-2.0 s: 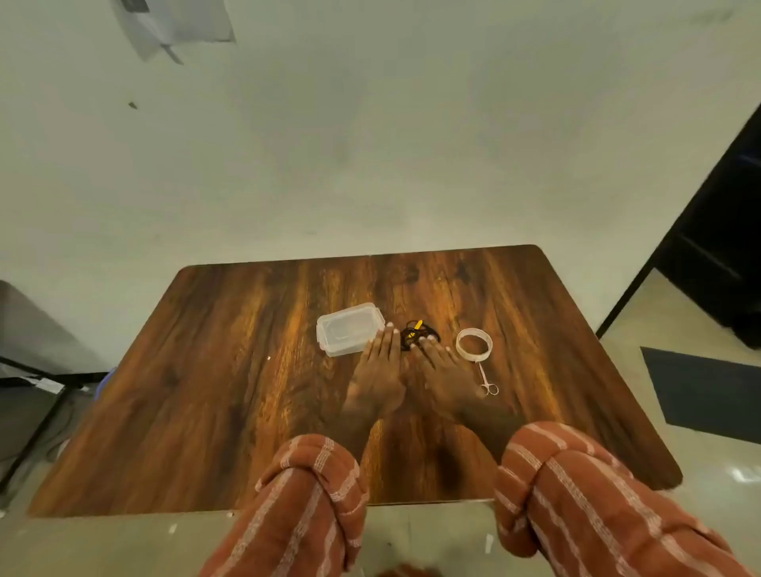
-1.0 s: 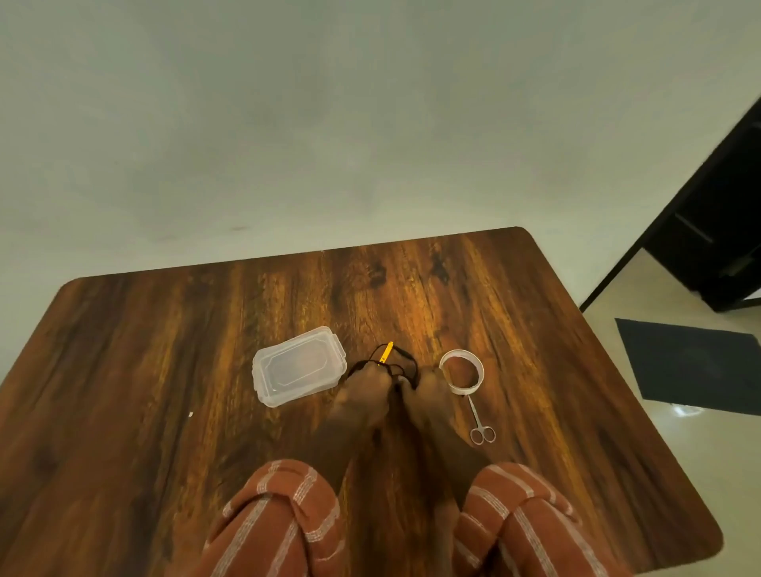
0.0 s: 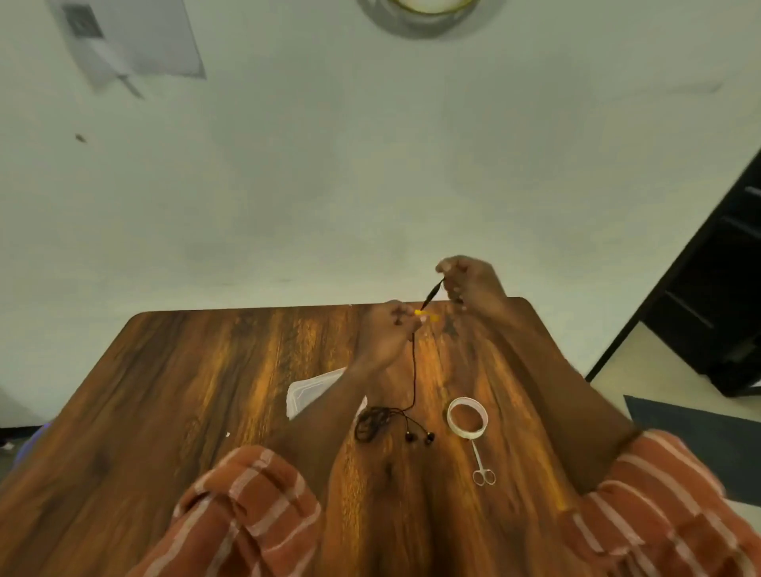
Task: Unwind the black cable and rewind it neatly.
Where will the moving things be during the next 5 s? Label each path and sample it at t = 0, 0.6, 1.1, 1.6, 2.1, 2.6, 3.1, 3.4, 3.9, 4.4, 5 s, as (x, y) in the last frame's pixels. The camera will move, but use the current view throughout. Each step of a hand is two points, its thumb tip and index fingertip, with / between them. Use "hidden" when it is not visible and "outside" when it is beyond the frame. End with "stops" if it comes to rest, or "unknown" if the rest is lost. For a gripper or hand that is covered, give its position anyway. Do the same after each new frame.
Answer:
black earphone cable with yellow tag: (410, 399) (383, 327) (379, 227) (355, 217) (373, 213) (382, 141) outside outside (379, 347) (388, 346) (449, 343)
left hand: (424, 319)/(415, 314) (448, 209)/(451, 221) (313, 244)/(322, 242) (336, 240)/(328, 241) (278, 198)/(278, 221) (318, 220)/(313, 228) (319, 280)/(330, 295) (312, 300)/(321, 324) (324, 225)/(330, 252) (263, 196)/(283, 209) (328, 245)/(347, 241)
right hand: (444, 270)/(438, 274) (464, 167)/(459, 212) (513, 206)/(510, 237) (406, 186)/(414, 215) (458, 153)/(457, 193) (421, 106)/(427, 129) outside outside (333, 250)/(330, 272) (365, 222)/(357, 245) (425, 200)/(413, 244)

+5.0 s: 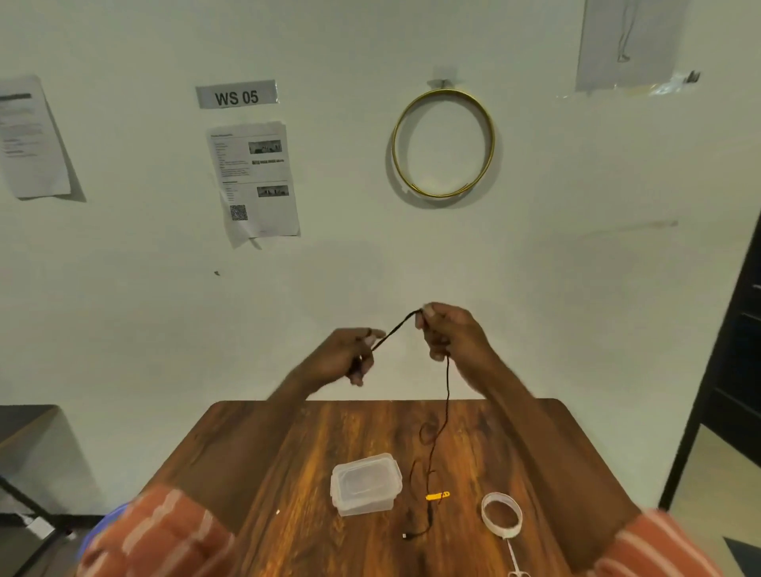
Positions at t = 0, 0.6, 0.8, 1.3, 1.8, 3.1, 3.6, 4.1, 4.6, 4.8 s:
black earphone cable with yellow tag: (447, 399) (379, 360) (429, 383) (386, 333) (388, 318) (375, 347) (336, 269) (396, 372) (366, 325) (389, 382)
left hand: (371, 335)/(383, 334) (345, 257)/(352, 256) (376, 319)/(385, 330) (357, 251)/(382, 247) (347, 286)/(355, 289) (366, 294)/(393, 349) (354, 277)/(360, 282) (392, 343)/(420, 367) (377, 326)/(382, 338) (395, 354)/(415, 390)
right hand: (423, 308)/(416, 330) (397, 383)/(387, 401) (410, 310)/(399, 326) (392, 371)/(393, 391) (453, 328)/(442, 345) (418, 291)/(412, 306) (401, 378)/(399, 386) (425, 304)/(429, 326) (387, 398)/(390, 392) (403, 349)/(405, 348)

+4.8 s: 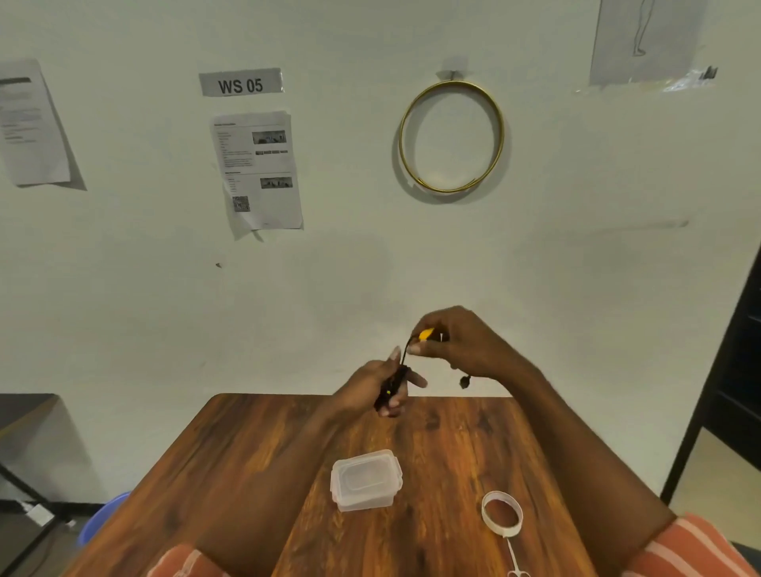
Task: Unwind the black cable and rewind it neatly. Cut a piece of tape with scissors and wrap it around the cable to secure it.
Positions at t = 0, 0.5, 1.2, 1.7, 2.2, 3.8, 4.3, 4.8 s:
black earphone cable with yellow tag: (395, 381) (387, 382) (407, 502) (397, 529) (392, 527) (400, 538) stops
roll of white tape: (501, 513) (501, 513) (501, 513) (501, 513) (501, 513) (435, 478) (393, 445) (386, 454)
small metal scissors: (514, 562) (514, 562) (514, 562) (514, 562) (514, 562) hidden (421, 456) (409, 480)
left hand: (400, 352)/(420, 389) (385, 348)/(386, 369) (391, 487)/(403, 484) (382, 530)/(384, 533) (379, 532)/(379, 532) (438, 463)/(437, 454) (388, 433)/(387, 431) (361, 411)/(363, 410)
right hand: (410, 348)/(411, 347) (392, 374)/(389, 389) (419, 499)/(415, 488) (409, 536)/(405, 526) (403, 536)/(403, 528) unknown

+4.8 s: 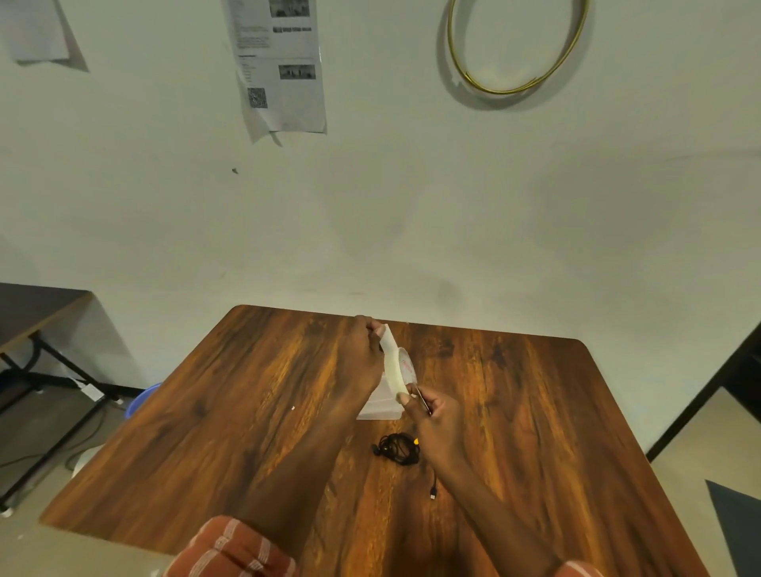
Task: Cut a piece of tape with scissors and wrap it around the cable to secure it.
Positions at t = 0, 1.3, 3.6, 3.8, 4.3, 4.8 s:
roll of white tape: (401, 374) (402, 386) (419, 472) (424, 450) (495, 457) (507, 459)
small metal scissors: (423, 400) (424, 361) (485, 503) stops
piece of white tape: hidden hidden (423, 428) (430, 407) (416, 387) (413, 399)
left hand: (379, 330)/(381, 330) (387, 333)/(388, 329) (421, 415)/(421, 419) (423, 398)/(427, 400) (411, 382)/(413, 382) (408, 397)/(409, 398)
right hand: (399, 394)/(400, 385) (424, 393)/(432, 384) (456, 439)/(466, 445) (428, 442)/(429, 456) (481, 466)/(488, 465) (434, 416)/(430, 417)

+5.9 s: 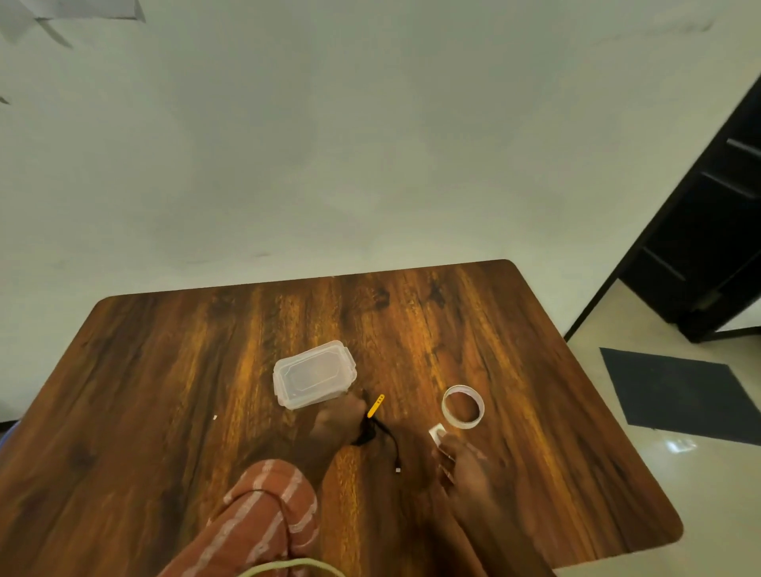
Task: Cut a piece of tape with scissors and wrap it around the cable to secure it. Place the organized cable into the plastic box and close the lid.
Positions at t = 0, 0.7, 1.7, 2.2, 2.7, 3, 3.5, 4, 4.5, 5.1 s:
black earphone cable with yellow tag: (367, 428) (356, 425) (399, 417) (391, 421) (402, 429) (401, 427) (383, 419) (375, 390) (370, 342) (388, 353)
piece of white tape: (438, 434) (435, 458) (391, 404) (383, 379) (387, 376) (391, 369) (367, 378) (369, 359) (374, 330) (396, 342)
clear plastic box: (315, 378) (315, 378) (315, 378) (315, 378) (315, 378) (315, 378) (315, 378) (315, 378) (331, 373) (364, 412)
clear plastic lid: (314, 372) (314, 372) (314, 372) (314, 372) (314, 372) (314, 372) (314, 372) (314, 372) (330, 367) (367, 406)
left hand: (359, 419)/(356, 418) (356, 417)/(354, 419) (392, 399)/(403, 397) (380, 385)/(399, 370) (383, 372)/(388, 354) (373, 388)/(387, 369) (368, 386)/(363, 389) (324, 363)/(329, 353) (324, 408)/(312, 342) (354, 449)/(350, 380)
right hand: (439, 438)/(440, 437) (434, 464)/(432, 466) (389, 401)/(384, 401) (396, 403)/(391, 383) (394, 379)/(400, 389) (392, 381)/(398, 399) (380, 390)/(375, 381) (380, 368)/(377, 378) (383, 332)/(378, 332) (399, 346)/(398, 343)

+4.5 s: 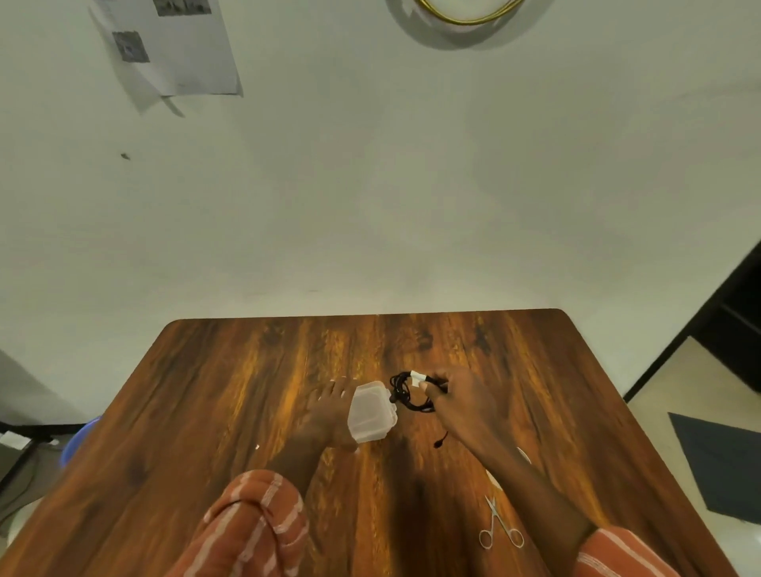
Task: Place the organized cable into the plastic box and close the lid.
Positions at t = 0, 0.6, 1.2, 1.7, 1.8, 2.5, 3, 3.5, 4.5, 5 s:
black earphone cable with yellow tag: (414, 391) (431, 405) (380, 435) (383, 465) (384, 469) (402, 465) stops
roll of white tape: (511, 465) (511, 465) (511, 465) (511, 465) (511, 465) (511, 465) (511, 465) (511, 465) (383, 463) (385, 468)
piece of white tape: (417, 378) (439, 392) (385, 423) (395, 453) (395, 458) (406, 452) (406, 452) (406, 452) hidden hidden
clear plastic box: (371, 418) (400, 462) (389, 472) (389, 472) (389, 472) (389, 472) (399, 464) (400, 470) stops
clear plastic lid: (370, 409) (404, 455) (292, 415) (331, 428) (345, 422) (405, 456) (398, 465) stops
left hand: (360, 452)/(353, 382) (389, 501)/(388, 425) (316, 444)/(275, 421) (331, 438)/(328, 435) (334, 442)/(332, 430) (380, 438)/(374, 436) (370, 455)/(359, 465) (360, 459)/(355, 465) (345, 447)/(363, 469) unknown
right hand: (427, 382)/(421, 381) (442, 397)/(441, 394) (389, 430)/(383, 424) (395, 459)/(399, 450) (401, 469)/(402, 457) (437, 444)/(434, 446) (430, 448)/(436, 460) (431, 467)/(436, 459) (382, 489)/(376, 473) unknown

